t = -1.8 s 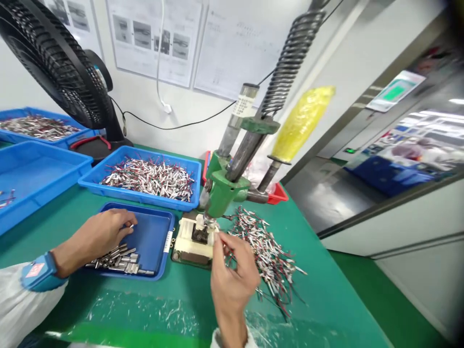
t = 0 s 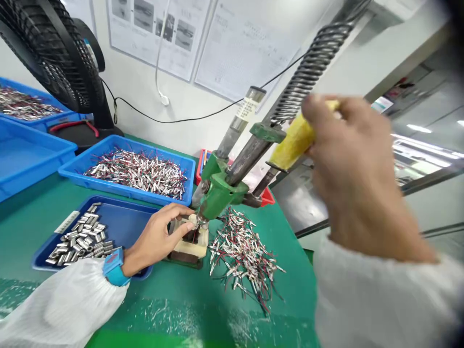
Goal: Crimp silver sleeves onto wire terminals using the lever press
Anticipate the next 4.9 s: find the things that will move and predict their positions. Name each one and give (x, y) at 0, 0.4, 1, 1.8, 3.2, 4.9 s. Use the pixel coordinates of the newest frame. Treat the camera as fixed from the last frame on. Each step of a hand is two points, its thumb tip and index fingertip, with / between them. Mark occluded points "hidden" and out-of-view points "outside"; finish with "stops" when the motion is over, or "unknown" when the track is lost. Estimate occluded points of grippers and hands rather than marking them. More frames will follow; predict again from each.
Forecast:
yellow press lever handle: (299, 137) (330, 144) (300, 136) stops
dark blue tray of silver sleeves: (103, 237) (103, 237) (103, 237) (104, 247) (101, 249) hidden
left hand: (194, 221)/(195, 215) (192, 220)/(193, 215) (205, 227)/(204, 230) (40, 239)/(53, 233) (13, 262)/(25, 249) unknown
right hand: (313, 103)/(307, 113) (369, 154)/(371, 140) (213, 225)/(209, 230) (215, 229)/(216, 230) (218, 231)/(213, 233) (222, 234)/(215, 235)

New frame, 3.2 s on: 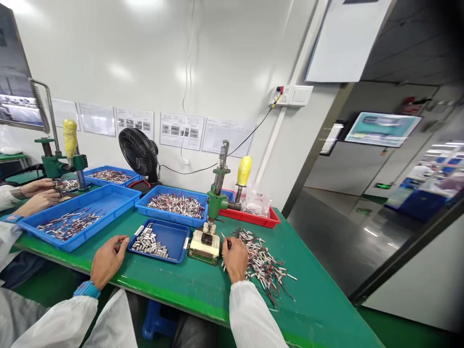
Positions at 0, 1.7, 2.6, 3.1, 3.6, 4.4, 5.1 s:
white terminal with red and black wires: (225, 238) (226, 235) (226, 233) (224, 233) (212, 233) stops
small silver sleeve: hidden hidden hidden hidden (190, 233) (209, 221) (210, 225)
right hand: (227, 236)/(226, 242) (228, 235)/(227, 242) (228, 235)/(227, 239) (226, 237)/(224, 238) (212, 233)/(208, 244) stops

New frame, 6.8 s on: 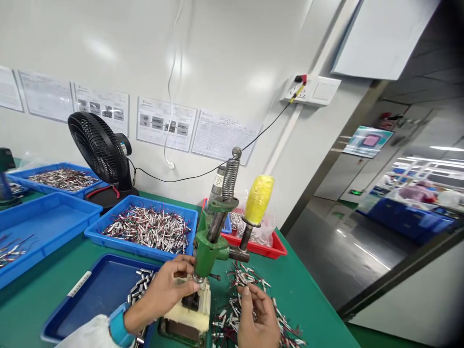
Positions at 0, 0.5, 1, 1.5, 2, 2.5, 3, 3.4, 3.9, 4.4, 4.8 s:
yellow press lever handle: (259, 199) (259, 199) (259, 199) (259, 199) (259, 199) (259, 199) (259, 199) (258, 202) (267, 209) (259, 201) (259, 201)
white terminal with red and black wires: (243, 286) (255, 287) (212, 300) (196, 291) (194, 290) (195, 291) (196, 289) (193, 289) (190, 286) (193, 288) (193, 289)
small silver sleeve: hidden hidden hidden hidden (180, 277) (194, 280) (197, 280) (192, 280) (190, 278) (192, 281) (193, 281)
left hand: (204, 286)/(197, 291) (159, 264)/(161, 263) (151, 290)/(156, 287) (155, 283)/(166, 278) (175, 274)/(181, 272) (194, 277)/(192, 261) (194, 279)/(198, 270) (188, 282)/(193, 272) stops
right hand: (245, 288)/(245, 287) (256, 291)/(258, 280) (211, 305)/(217, 304) (193, 294)/(192, 318) (193, 295)/(191, 320) (194, 295)/(191, 318) (193, 296)/(190, 320) (255, 202)/(265, 200) (277, 221)/(291, 211) (240, 274)/(236, 273) (251, 292)/(249, 290)

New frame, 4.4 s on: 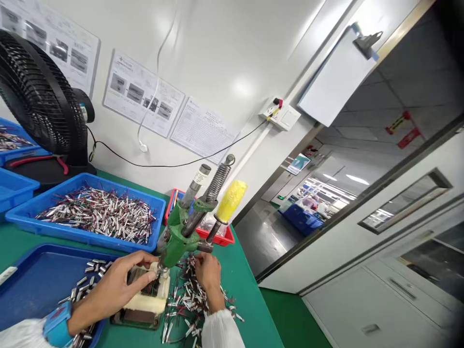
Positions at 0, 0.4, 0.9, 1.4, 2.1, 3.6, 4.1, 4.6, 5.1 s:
white terminal with red and black wires: hidden (207, 271) (206, 270) (201, 270) (157, 283) (152, 287) (156, 274) (161, 276) hidden
small silver sleeve: hidden hidden hidden hidden (141, 262) (151, 278) (156, 267) (161, 269) hidden
left hand: (156, 268)/(158, 265) (154, 271)/(159, 261) (167, 278)/(160, 283) (112, 274)/(115, 274) (138, 258)/(143, 252) (151, 273)/(155, 268) (152, 271)/(156, 264) (163, 272)/(159, 273) (123, 244)/(123, 241)
right hand: (198, 260)/(195, 259) (208, 275)/(205, 272) (208, 273)/(208, 267) (201, 274)/(199, 278) (154, 283)/(152, 299) unknown

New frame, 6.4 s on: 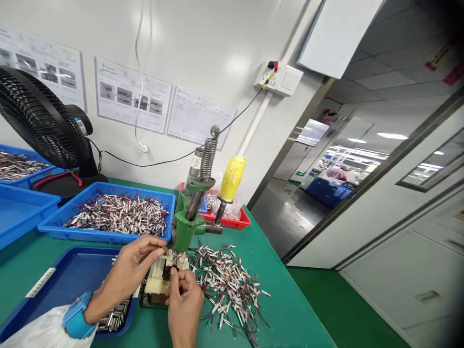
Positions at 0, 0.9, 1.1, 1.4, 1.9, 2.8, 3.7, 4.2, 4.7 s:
yellow press lever handle: (232, 179) (232, 179) (232, 179) (233, 189) (231, 180) stops
white terminal with red and black wires: hidden hidden hidden hidden hidden (214, 248) (198, 267) (175, 270) (174, 267)
small silver sleeve: (166, 248) (173, 257) (172, 255) (169, 254) (172, 256) (176, 259) hidden hidden hidden
small silver sleeve: hidden hidden hidden hidden hidden hidden hidden (146, 247) (172, 253)
left hand: (163, 249)/(165, 246) (172, 256)/(179, 246) (168, 257)/(175, 245) (168, 257)/(173, 253) (169, 256)/(173, 253) (176, 259)/(175, 256) (133, 261)/(139, 264) (144, 248)/(147, 250) (170, 251)/(172, 245)
right hand: (174, 268)/(171, 285) (181, 272)/(179, 284) (225, 220)/(232, 217) (233, 151)/(229, 169) (209, 237)/(213, 242) (214, 252)/(212, 252) (198, 271)/(201, 271) (173, 271)/(172, 287) (174, 270)/(171, 286)

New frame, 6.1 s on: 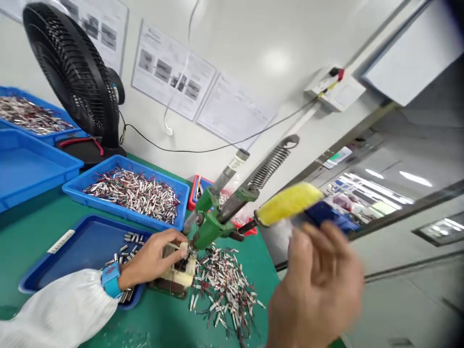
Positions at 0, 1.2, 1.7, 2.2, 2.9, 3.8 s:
white terminal with red and black wires: hidden (171, 295) hidden hidden (189, 258) (188, 258)
small silver sleeve: hidden hidden hidden (169, 238) (176, 240) (193, 249)
left hand: (187, 252)/(189, 249) (168, 216)/(169, 212) (144, 245)/(147, 251) (166, 241)/(170, 237) (177, 243)/(175, 236) (197, 248)/(192, 237)
right hand: (291, 247)/(306, 238) (180, 294)/(173, 289) unknown

